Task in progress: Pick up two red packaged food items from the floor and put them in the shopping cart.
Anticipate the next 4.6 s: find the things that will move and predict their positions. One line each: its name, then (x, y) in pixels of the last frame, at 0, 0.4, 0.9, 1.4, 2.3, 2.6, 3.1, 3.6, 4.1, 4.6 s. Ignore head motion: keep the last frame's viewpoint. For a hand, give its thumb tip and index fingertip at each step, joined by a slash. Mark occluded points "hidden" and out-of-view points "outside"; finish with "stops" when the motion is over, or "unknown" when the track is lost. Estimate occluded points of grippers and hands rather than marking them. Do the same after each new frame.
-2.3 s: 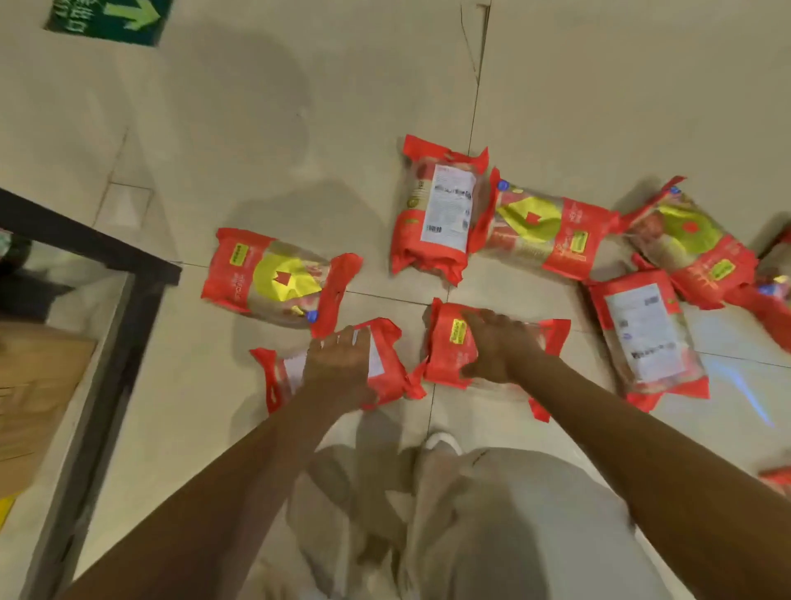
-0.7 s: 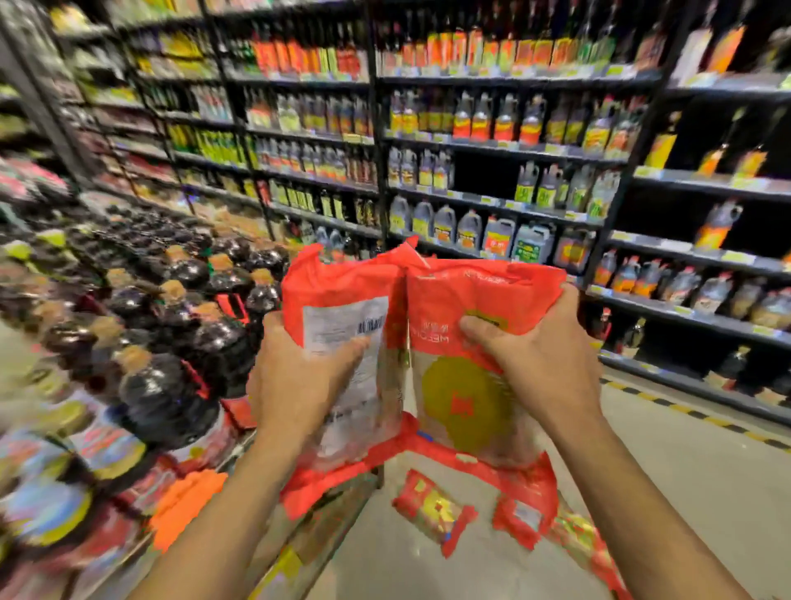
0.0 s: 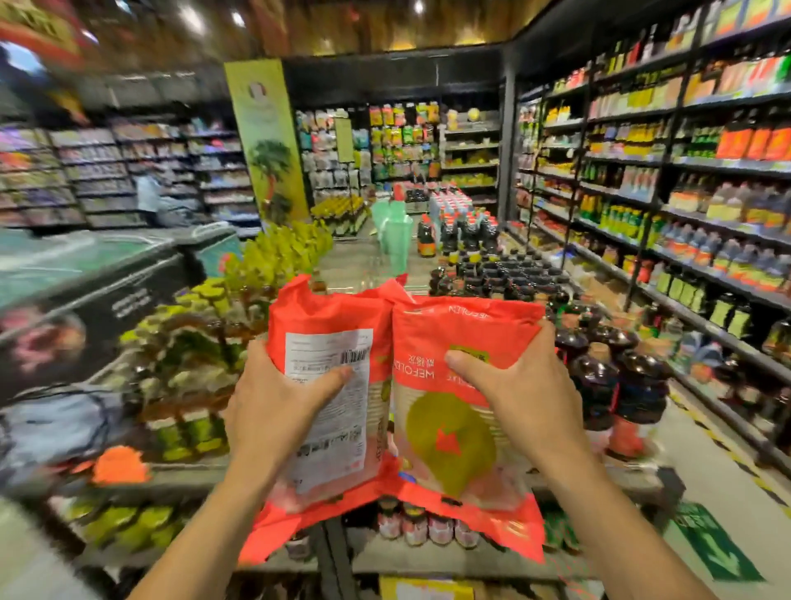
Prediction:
red food package: (328, 408) outside outside hidden outside outside outside outside outside outside
red food package: (463, 414) (261, 486) outside outside outside outside outside outside outside outside
left hand: (355, 367)/(296, 348) (67, 505)/outside outside outside outside outside outside outside outside outside
right hand: (443, 351)/(517, 321) (210, 434)/(293, 369) outside outside outside outside outside outside outside outside

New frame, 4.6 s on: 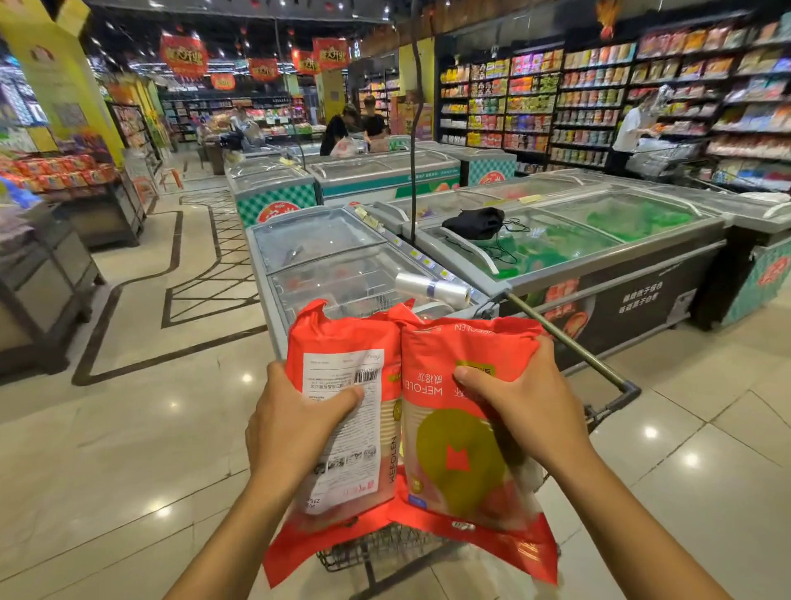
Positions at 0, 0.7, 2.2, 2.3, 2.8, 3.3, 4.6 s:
red food package: (342, 433) (344, 382) (351, 441) (352, 430) (324, 381) hidden hidden
red food package: (472, 439) (446, 367) (447, 404) (441, 392) (398, 343) hidden hidden
left hand: (359, 385)/(308, 371) (344, 358)/(314, 359) (346, 419)/(340, 421) (350, 405)/(337, 404) (264, 323)/(231, 309) outside unknown
right hand: (453, 368)/(509, 345) (436, 335)/(448, 330) (441, 380)/(453, 370) (426, 374)/(436, 364) (273, 321)/(278, 291) (15, 444)/outside unknown

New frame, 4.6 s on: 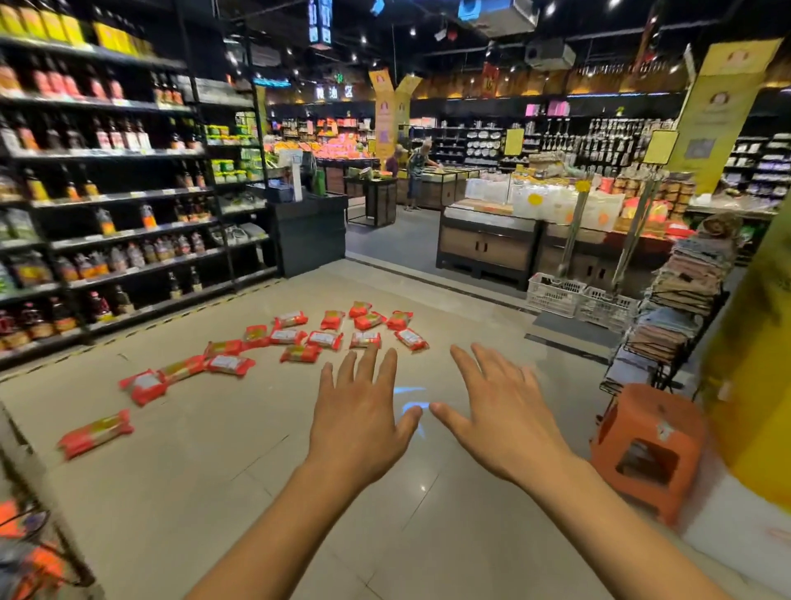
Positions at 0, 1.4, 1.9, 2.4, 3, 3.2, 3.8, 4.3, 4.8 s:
left hand: (422, 396)/(391, 337) (373, 269)/(355, 249) (336, 248)/(322, 233) (330, 237)/(319, 226) (327, 222)/(317, 213) (323, 223)/(313, 215) (305, 232)/(299, 225) (305, 260)/(301, 255) (307, 323)/(307, 319)
right hand: (432, 392)/(453, 335) (377, 264)/(381, 248) (343, 244)/(348, 231) (337, 235)/(341, 226) (330, 220)/(333, 213) (326, 221)/(328, 216) (312, 228)/(315, 225) (315, 254)/(318, 251) (323, 315)/(326, 312)

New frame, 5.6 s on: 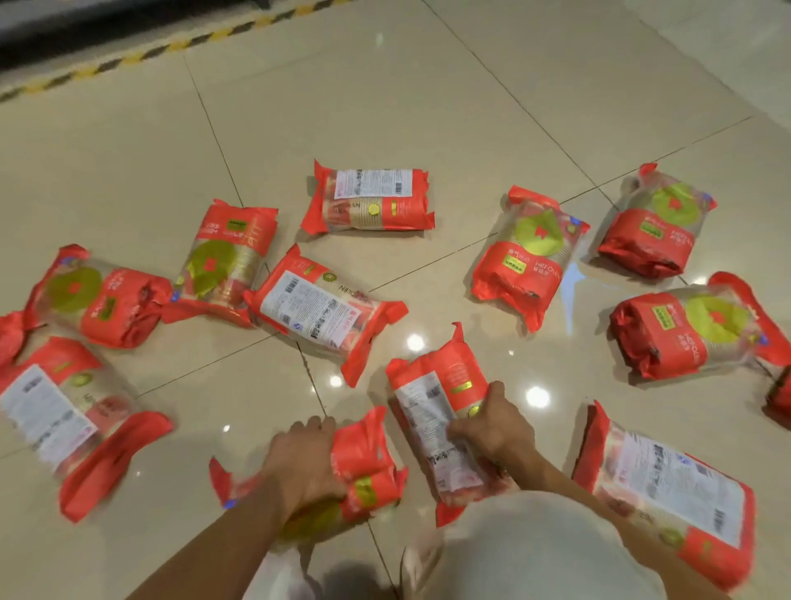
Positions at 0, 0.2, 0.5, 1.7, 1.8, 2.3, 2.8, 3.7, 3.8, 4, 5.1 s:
red food package: (315, 485) (256, 445) hidden hidden hidden hidden hidden hidden hidden hidden hidden
red food package: (445, 421) (451, 368) hidden hidden hidden hidden hidden hidden hidden hidden hidden
left hand: (354, 484)/(333, 431) (287, 406)/(206, 407) unknown
right hand: (448, 430)/(479, 402) (447, 372)/(503, 334) unknown

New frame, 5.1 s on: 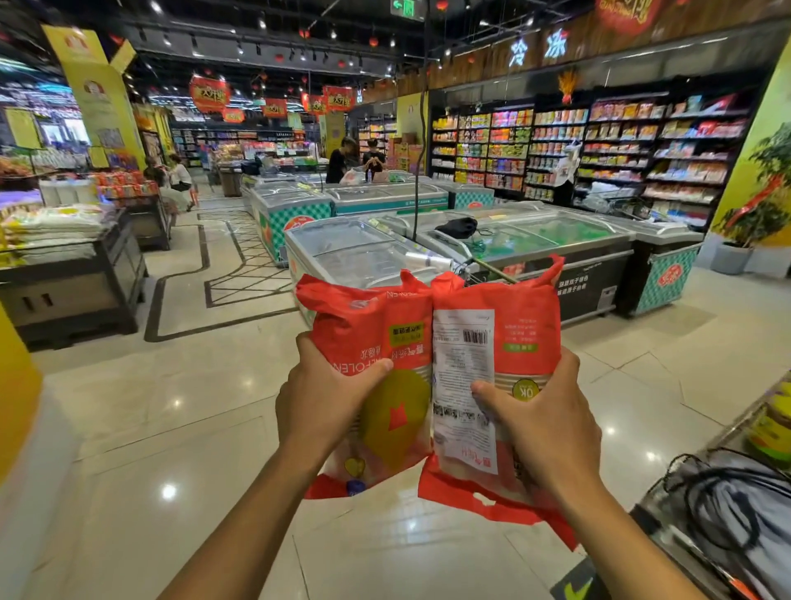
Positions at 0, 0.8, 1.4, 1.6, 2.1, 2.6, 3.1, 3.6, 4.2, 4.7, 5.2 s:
red food package: (374, 386) (417, 280) (414, 264) (406, 258) (393, 269) (382, 313) (383, 344) (385, 347) (385, 347) hidden hidden
red food package: (494, 393) (492, 259) (469, 239) (453, 232) (443, 242) (424, 287) (414, 318) (416, 307) (416, 307) hidden hidden
left hand: (393, 355)/(331, 339) (436, 253)/(399, 247) (427, 239)/(402, 234) (415, 234)/(393, 230) (400, 244)/(381, 245) (394, 277)/(376, 287) (388, 308)/(376, 315) (390, 284)/(376, 280) (349, 240)/(330, 227) (284, 270)/(251, 259) (349, 303)/(337, 296)
right hand: (473, 379)/(534, 349) (476, 264)/(503, 254) (460, 246)/(480, 236) (448, 238)/(467, 228) (443, 248)/(454, 238) (421, 285)/(430, 285) (411, 312)/(422, 314) (407, 282)/(411, 276) (352, 239)/(347, 225) (286, 268)/(262, 248) (349, 302)/(314, 290)

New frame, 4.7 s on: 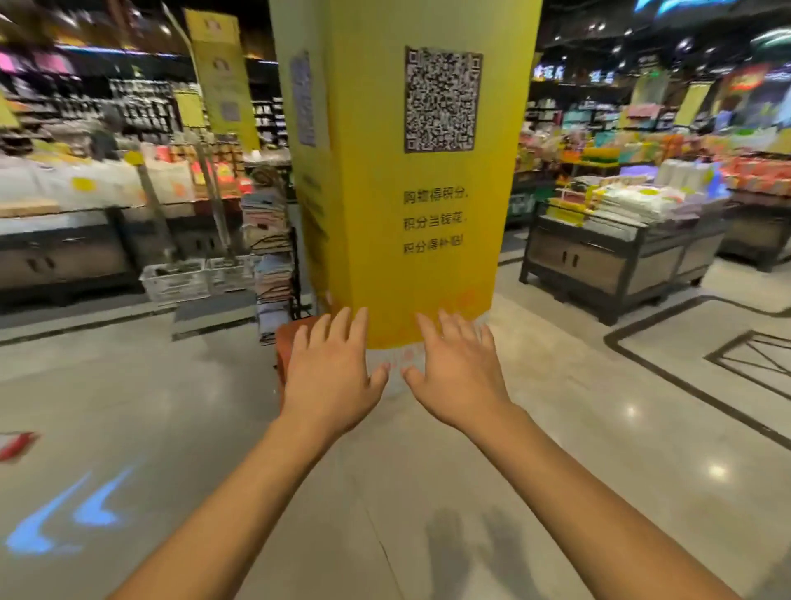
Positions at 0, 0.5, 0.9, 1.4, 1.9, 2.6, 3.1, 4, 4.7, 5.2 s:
left hand: (388, 360)/(361, 305) (123, 508)/(19, 453) unknown
right hand: (402, 361)/(418, 304) (130, 505)/(125, 407) outside unknown

